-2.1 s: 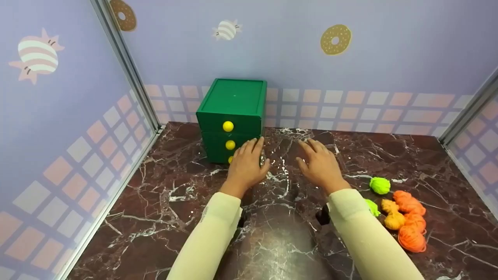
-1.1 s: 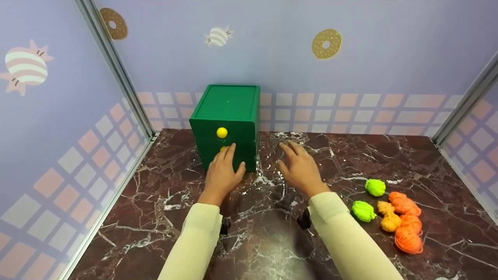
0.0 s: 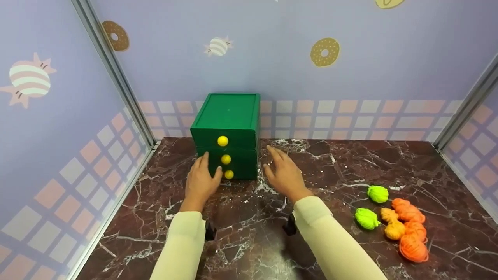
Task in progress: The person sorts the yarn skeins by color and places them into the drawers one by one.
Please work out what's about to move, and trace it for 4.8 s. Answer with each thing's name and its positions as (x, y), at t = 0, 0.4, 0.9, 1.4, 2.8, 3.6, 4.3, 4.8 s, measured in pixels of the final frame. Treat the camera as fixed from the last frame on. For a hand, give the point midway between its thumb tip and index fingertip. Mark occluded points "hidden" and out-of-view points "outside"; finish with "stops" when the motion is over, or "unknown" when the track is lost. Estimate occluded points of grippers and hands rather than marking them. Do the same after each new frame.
green three-drawer cabinet: (227, 135) (227, 135) (227, 135) (226, 135) (233, 138) (246, 142) (261, 143) (272, 144)
green drawer with yellow knob: (223, 139) (223, 139) (223, 139) (223, 139) (232, 142) (246, 145) (261, 147) (272, 148)
left hand: (211, 156) (199, 154) (193, 147) (196, 140) (197, 142) (209, 146) (226, 146) (237, 147)
right hand: (263, 152) (257, 150) (251, 144) (250, 141) (261, 139) (275, 145) (291, 149) (303, 151)

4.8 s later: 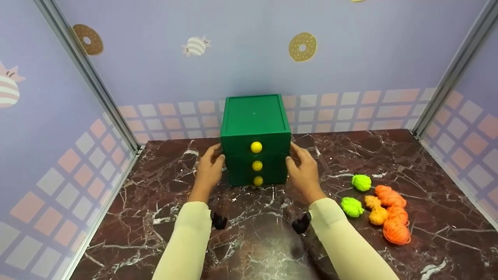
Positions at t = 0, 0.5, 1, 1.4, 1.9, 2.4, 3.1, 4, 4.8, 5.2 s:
green drawer with yellow knob: (256, 145) (261, 144) (261, 145) (261, 145) (261, 145) (262, 145) (262, 145) (262, 151) (262, 159) (262, 161)
left hand: (221, 146) (226, 145) (224, 125) (230, 117) stops
right hand: (286, 146) (292, 146) (290, 147) (270, 145) (262, 144) (255, 144) (253, 144) (255, 151) (255, 159) (255, 161)

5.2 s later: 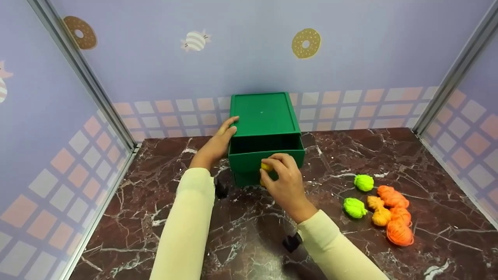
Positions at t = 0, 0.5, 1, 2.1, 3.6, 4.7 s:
right hand: (259, 162) (263, 161) (273, 158) (316, 157) (335, 174) (340, 195)

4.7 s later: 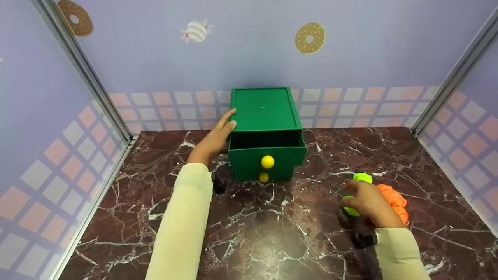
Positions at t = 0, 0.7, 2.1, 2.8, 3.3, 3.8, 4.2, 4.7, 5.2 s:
neon green yarn skein: (352, 205) (351, 205) (347, 174) (338, 165) (334, 155) (327, 147) (319, 142) (308, 137) (299, 134)
right hand: (339, 193) (340, 202) (337, 168) (330, 158) (327, 148) (319, 143) (312, 138) (301, 134) (291, 130)

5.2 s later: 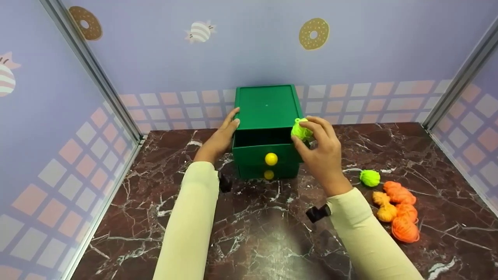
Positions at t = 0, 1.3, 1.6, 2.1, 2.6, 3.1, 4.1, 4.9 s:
neon green yarn skein: (302, 131) (291, 143) stops
neon green yarn skein: (370, 178) (370, 178) (370, 178) (370, 178) (370, 178) (370, 178) hidden (362, 173)
right hand: (294, 127) (287, 134) (290, 134) (311, 131) (324, 135) (334, 140) (347, 155) (354, 167)

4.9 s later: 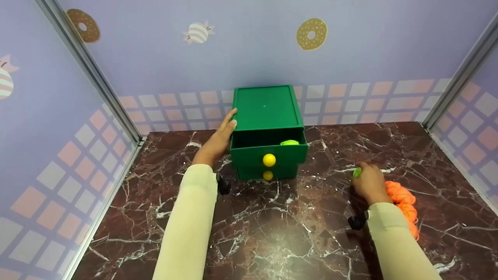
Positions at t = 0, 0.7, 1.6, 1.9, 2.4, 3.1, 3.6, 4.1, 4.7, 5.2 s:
neon green yarn skein: (360, 173) (358, 174) (350, 159) (348, 156) (344, 151) (336, 145) (330, 142) (319, 137) (305, 134) (296, 134)
right hand: (353, 168) (353, 170) (344, 154) (342, 151) (337, 146) (328, 140) (322, 136) (311, 132) (298, 128) (289, 128)

